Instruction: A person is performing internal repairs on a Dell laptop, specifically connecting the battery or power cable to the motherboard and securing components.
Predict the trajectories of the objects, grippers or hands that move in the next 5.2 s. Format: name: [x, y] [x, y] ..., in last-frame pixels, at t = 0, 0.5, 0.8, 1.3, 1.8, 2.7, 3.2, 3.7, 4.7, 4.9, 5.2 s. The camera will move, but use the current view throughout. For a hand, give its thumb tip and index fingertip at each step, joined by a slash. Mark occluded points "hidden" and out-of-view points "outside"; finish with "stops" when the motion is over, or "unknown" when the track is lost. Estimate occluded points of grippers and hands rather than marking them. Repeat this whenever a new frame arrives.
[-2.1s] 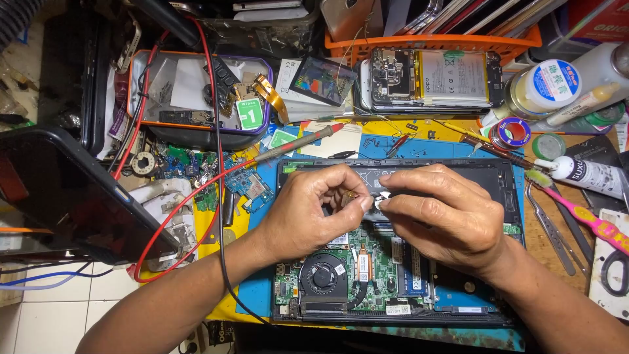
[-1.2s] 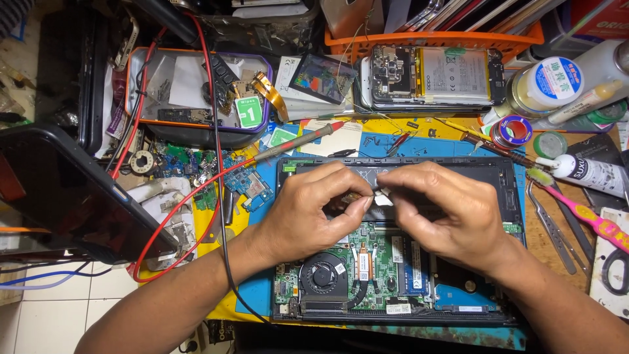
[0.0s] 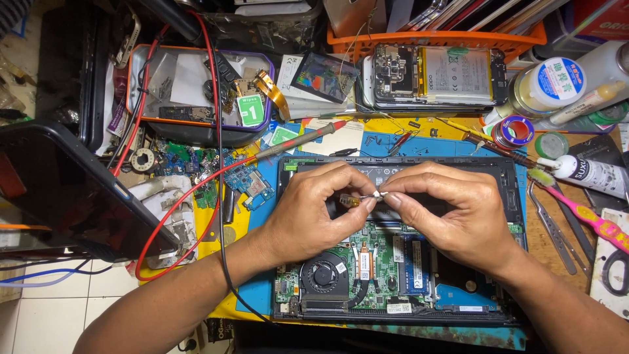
small DC power jack cable with white connector: [364, 198] [365, 200] [367, 198] [365, 203] [356, 185] [371, 201] [372, 199] [374, 202] stops
left hand: [373, 202]/[370, 196] [369, 207]/[368, 200] [372, 202]/[372, 196] [373, 207]/[373, 202] [367, 197]/[364, 195] [371, 203]/[367, 202] [384, 224]/[372, 202] [364, 205]/[373, 198] [368, 204]/[367, 203] stops
right hand: [389, 199]/[385, 192] [387, 200]/[389, 198] [390, 199]/[392, 198] [383, 204]/[384, 197] [402, 197]/[385, 179] [382, 203]/[383, 200] [384, 209]/[392, 206] [385, 198]/[389, 193] [383, 199]/[390, 194] [384, 203]/[386, 193] [380, 205]/[388, 199]

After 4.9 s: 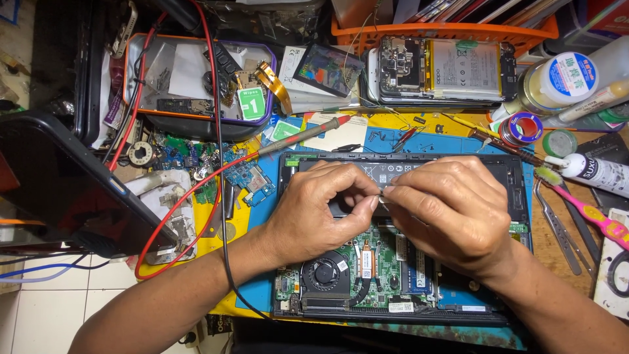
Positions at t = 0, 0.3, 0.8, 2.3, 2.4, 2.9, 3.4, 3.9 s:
small DC power jack cable with white connector: [376, 200] [381, 202] hidden [385, 202] [384, 203] [386, 198] [389, 194] [380, 193]
left hand: [373, 201]/[372, 200] [376, 205]/[374, 202] [376, 207]/[383, 202] [381, 201]/[375, 199] [381, 202]/[374, 202] [380, 199]/[378, 195] [378, 196]/[381, 192] [378, 194]/[382, 170]

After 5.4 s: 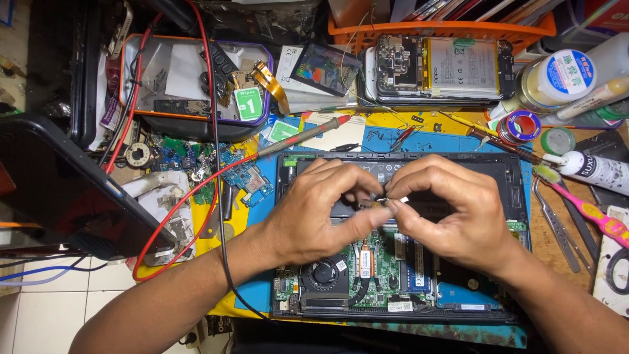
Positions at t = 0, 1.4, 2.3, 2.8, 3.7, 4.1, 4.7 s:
small DC power jack cable with white connector: [372, 202] [378, 189] [376, 193] [365, 199] [358, 201] [363, 204] [375, 196]
left hand: [386, 215]/[379, 194] [374, 194]/[372, 190] [374, 195]/[374, 194] [375, 204]/[375, 202] [370, 203]/[367, 205] [377, 211]/[368, 200] [383, 211]/[385, 186]
right hand: [390, 203]/[395, 196] [386, 200]/[389, 178] [390, 195]/[389, 182] [387, 201]/[391, 197] [383, 197]/[392, 196] [385, 205]/[387, 198] [398, 200]/[398, 196]

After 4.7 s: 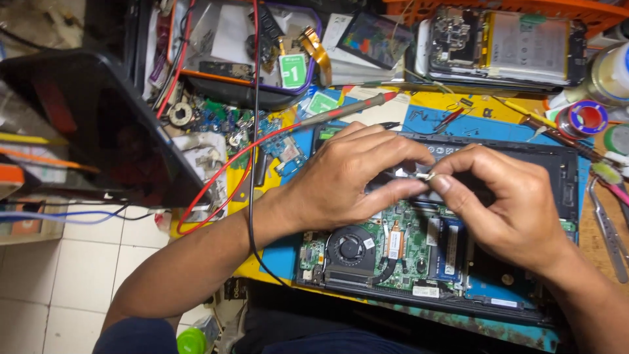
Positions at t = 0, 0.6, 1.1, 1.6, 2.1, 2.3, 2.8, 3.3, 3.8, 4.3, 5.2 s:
small DC power jack cable with white connector: [415, 175] [310, 233] [290, 261] [286, 266] [285, 257] [286, 253] [292, 247] [305, 257] [298, 261] stops
left hand: [424, 188]/[428, 163] [318, 234]/[313, 230] [302, 257]/[301, 255] [301, 256]/[299, 261] [299, 251]/[292, 253] [298, 251]/[295, 245] [307, 241]/[308, 234] [316, 251]/[315, 240] [309, 261]/[309, 256] [300, 261]/[299, 258] [305, 257]/[301, 261]
right hand: [438, 182]/[438, 178] [419, 188]/[417, 180] [413, 186]/[412, 180] [410, 187]/[410, 182] [411, 187]/[410, 181] [410, 188]/[410, 181] [402, 223]/[395, 207] [328, 266]/[328, 260] [316, 269]/[320, 260] [323, 271]/[325, 261] [353, 270]/[351, 261]

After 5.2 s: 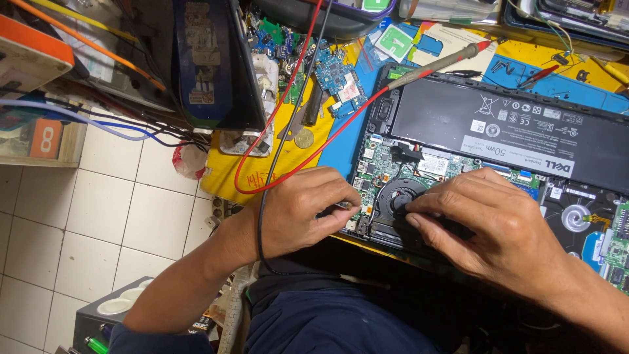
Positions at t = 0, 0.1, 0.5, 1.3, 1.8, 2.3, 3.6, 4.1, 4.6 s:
left hand: [356, 205]/[353, 207] [356, 205]/[353, 208] [358, 207]/[355, 205] [365, 212]/[368, 206] [360, 206]/[362, 203] [356, 208]/[355, 208] stops
right hand: [412, 222]/[410, 213] [411, 221]/[409, 212] [412, 223]/[410, 212] [384, 217]/[377, 207] [409, 218]/[413, 210] [473, 266]/[476, 249] [530, 274]/[546, 265] [527, 276]/[542, 265] [522, 277]/[538, 264]

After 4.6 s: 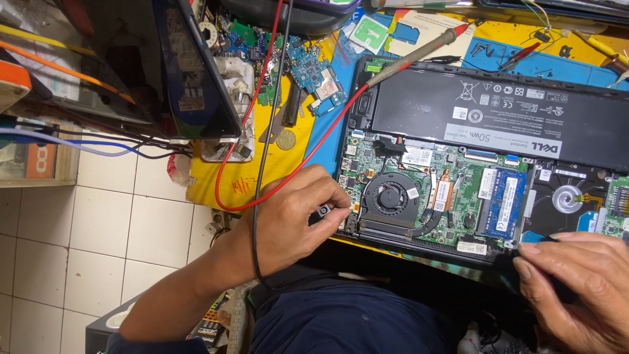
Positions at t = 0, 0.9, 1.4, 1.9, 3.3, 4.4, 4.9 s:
silver curved tweezers: hidden outside outside [556, 187] [390, 215] [383, 216] [382, 216]
left hand: [345, 207]/[339, 212] [330, 206]/[335, 199] [350, 203]/[351, 197] [337, 202]/[335, 202] [328, 202]/[329, 205] [329, 212]/[334, 197] [326, 207]/[336, 200]
right hand: [517, 264]/[531, 250] outside unknown

